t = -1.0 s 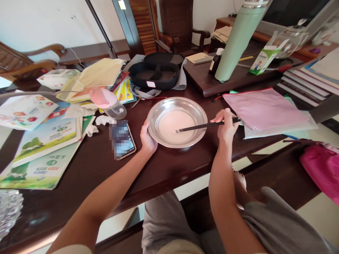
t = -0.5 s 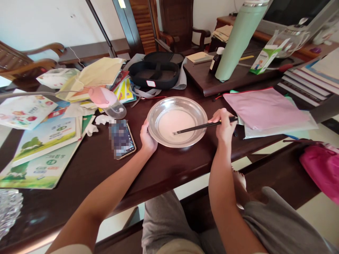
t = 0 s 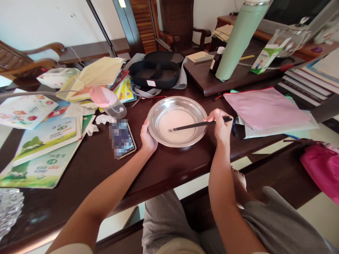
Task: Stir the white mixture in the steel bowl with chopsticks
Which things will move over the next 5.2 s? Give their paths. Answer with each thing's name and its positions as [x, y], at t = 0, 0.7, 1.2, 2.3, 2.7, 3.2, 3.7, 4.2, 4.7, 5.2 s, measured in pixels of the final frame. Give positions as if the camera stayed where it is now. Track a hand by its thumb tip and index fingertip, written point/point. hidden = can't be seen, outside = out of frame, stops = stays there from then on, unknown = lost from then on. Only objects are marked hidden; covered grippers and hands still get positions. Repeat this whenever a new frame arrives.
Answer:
black chopsticks: [201, 124] [213, 122] [210, 125] [200, 120] [199, 123] [200, 120] [203, 119] [208, 119] [210, 121] [210, 123]
right hand: [216, 109]/[210, 123] [235, 106]/[220, 122] [230, 107]/[218, 123] [214, 109]/[207, 120] [213, 110]/[207, 121] [213, 109]/[207, 120] [218, 108]/[210, 119] [226, 106]/[215, 119] [231, 107]/[217, 121] [230, 107]/[218, 123]

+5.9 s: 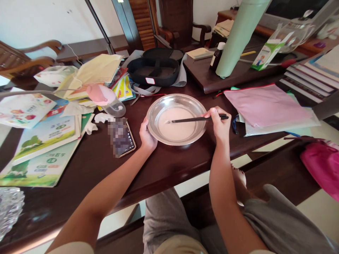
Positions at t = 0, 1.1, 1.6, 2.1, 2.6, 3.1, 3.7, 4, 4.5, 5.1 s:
black chopsticks: [199, 119] [212, 121] [211, 122] [207, 123] [201, 123] [198, 120] [205, 116] [199, 120] [198, 118] [212, 120]
right hand: [212, 107]/[206, 118] [236, 106]/[221, 121] [235, 105]/[220, 121] [227, 104]/[216, 121] [217, 107]/[210, 121] [211, 108]/[206, 120] [221, 105]/[212, 116] [213, 107]/[207, 119] [211, 107]/[206, 118] [231, 104]/[218, 119]

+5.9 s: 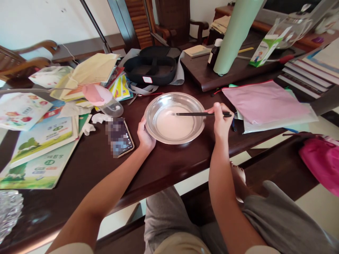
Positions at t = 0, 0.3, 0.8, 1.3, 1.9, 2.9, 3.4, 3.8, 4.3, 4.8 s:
black chopsticks: [202, 114] [198, 119] [199, 115] [205, 115] [204, 120] [198, 116] [202, 114] [199, 114] [208, 117] [207, 120]
right hand: [218, 102]/[210, 115] [214, 104]/[207, 117] [213, 104]/[207, 116] [222, 102]/[213, 115] [221, 103]/[212, 119] [211, 104]/[205, 115] [218, 102]/[209, 115] [213, 103]/[207, 116] [226, 101]/[214, 116] [227, 101]/[215, 118]

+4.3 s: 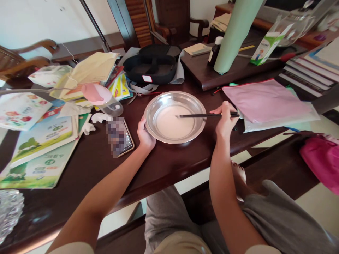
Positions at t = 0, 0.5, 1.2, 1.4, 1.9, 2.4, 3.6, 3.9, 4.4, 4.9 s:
black chopsticks: [208, 116] [208, 119] [202, 114] [205, 120] [197, 119] [199, 115] [197, 118] [204, 121] [197, 121] [195, 117]
right hand: [227, 99]/[214, 115] [227, 100]/[215, 117] [217, 101]/[209, 115] [224, 101]/[214, 118] [212, 103]/[206, 117] [213, 102]/[207, 115] [211, 103]/[206, 116] [221, 101]/[212, 118] [212, 103]/[206, 118] [209, 104]/[204, 116]

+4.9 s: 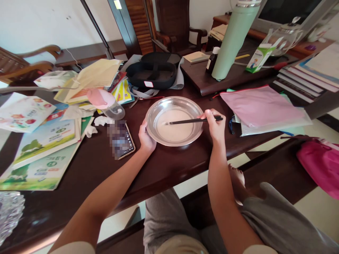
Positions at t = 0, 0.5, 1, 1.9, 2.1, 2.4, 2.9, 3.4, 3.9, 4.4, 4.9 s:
black chopsticks: [194, 121] [203, 119] [207, 123] [203, 124] [198, 119] [195, 123] [197, 119] [203, 119] [205, 123] [201, 125] [195, 124]
right hand: [207, 109]/[203, 120] [219, 105]/[210, 119] [226, 105]/[214, 121] [219, 106]/[211, 121] [211, 107]/[205, 118] [209, 109]/[204, 121] [210, 108]/[205, 120] [219, 106]/[210, 120] [223, 106]/[212, 122] [217, 108]/[209, 123] [208, 109]/[203, 122]

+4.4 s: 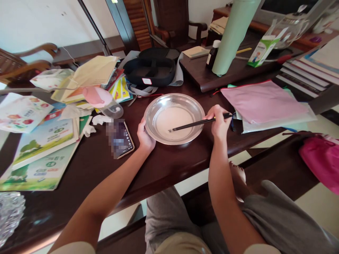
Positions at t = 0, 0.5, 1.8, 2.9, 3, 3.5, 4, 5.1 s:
black chopsticks: [201, 122] [194, 122] [193, 121] [209, 120] [204, 123] [197, 122] [193, 120] [205, 122]
right hand: [218, 104]/[209, 120] [208, 106]/[203, 119] [205, 108]/[200, 119] [228, 104]/[215, 120] [222, 104]/[212, 120] [212, 105]/[206, 119] [207, 107]/[202, 118] [224, 103]/[213, 120]

